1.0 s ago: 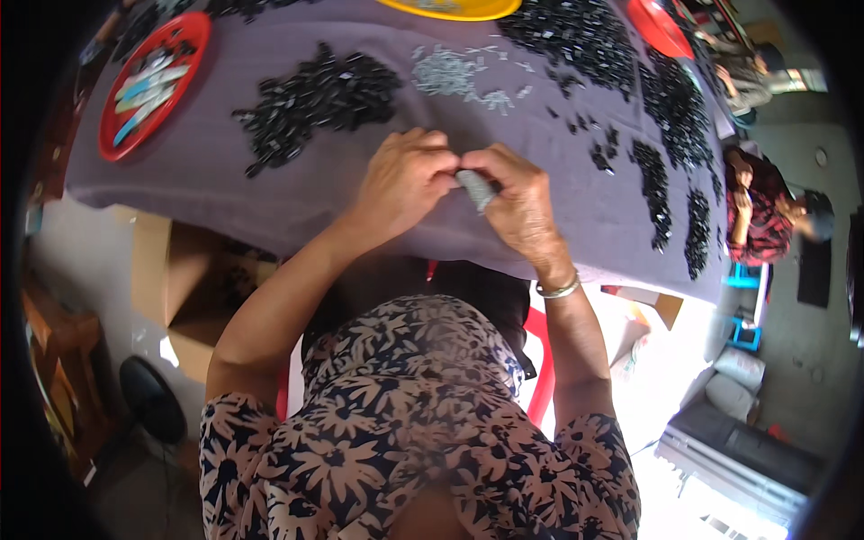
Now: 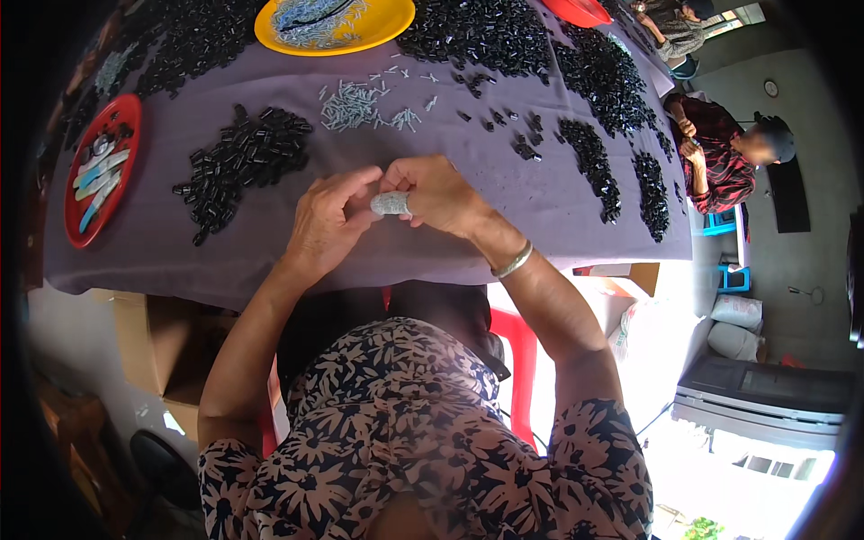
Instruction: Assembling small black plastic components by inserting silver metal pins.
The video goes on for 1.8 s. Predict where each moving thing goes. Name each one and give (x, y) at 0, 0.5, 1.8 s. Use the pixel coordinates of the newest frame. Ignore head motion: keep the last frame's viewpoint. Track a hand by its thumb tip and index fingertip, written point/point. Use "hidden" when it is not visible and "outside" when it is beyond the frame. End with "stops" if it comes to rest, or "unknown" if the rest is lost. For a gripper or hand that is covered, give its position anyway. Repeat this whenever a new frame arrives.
left hand: (372, 216)/(375, 175) (375, 219)/(374, 174) (358, 211)/(360, 194)
right hand: (383, 201)/(383, 199) (379, 215)/(387, 216) (501, 141)/(504, 133)

